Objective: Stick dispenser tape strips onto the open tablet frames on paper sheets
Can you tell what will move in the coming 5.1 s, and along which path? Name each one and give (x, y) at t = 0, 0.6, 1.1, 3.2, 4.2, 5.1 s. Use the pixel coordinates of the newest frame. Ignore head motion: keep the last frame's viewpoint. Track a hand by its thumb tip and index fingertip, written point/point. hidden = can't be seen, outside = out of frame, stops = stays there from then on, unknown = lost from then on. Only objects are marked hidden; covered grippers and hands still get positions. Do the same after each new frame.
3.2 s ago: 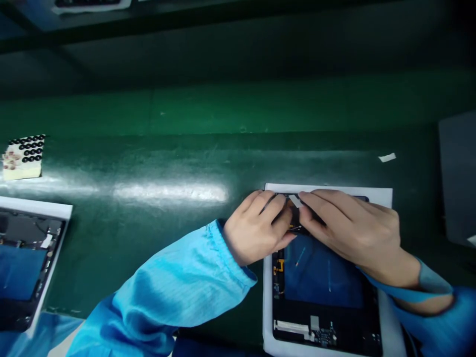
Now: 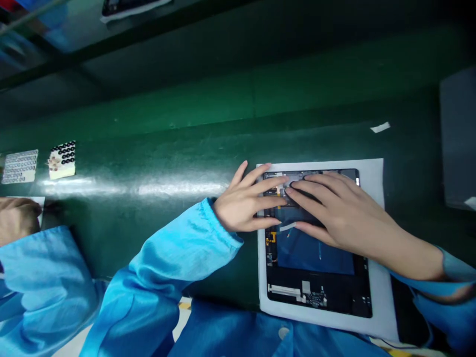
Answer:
white tape strip: (288, 226) (275, 204) (278, 203) (294, 202) hidden hidden
white tape strip: hidden hidden hidden hidden (340, 228) (356, 218)
left hand: (280, 224)/(285, 204) (279, 213)/(289, 205) (278, 214)/(288, 205) outside (325, 189)/(320, 193) (365, 206)/(341, 207)
right hand: (293, 218)/(288, 193) (303, 205)/(286, 208) (308, 203)/(289, 208) unknown

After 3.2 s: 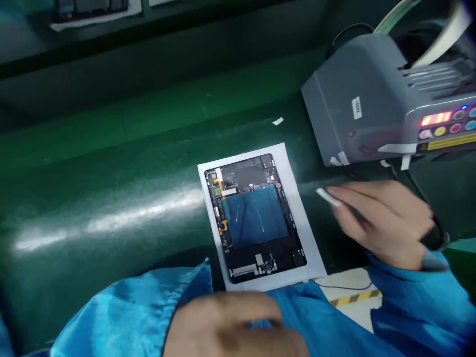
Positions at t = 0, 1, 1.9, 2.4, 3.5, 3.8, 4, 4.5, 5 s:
white tape strip: hidden (271, 203) (277, 192) (273, 197) (277, 199) (272, 200) (270, 202) (271, 200) (283, 184)
left hand: (292, 344)/(313, 325) (255, 176)/(254, 180) (278, 181)/(269, 187) (266, 177)/(263, 185) (267, 178)/(263, 184) (267, 177)/(262, 184) (268, 183)/(264, 180) (265, 182)/(260, 187) (266, 181)/(261, 184)

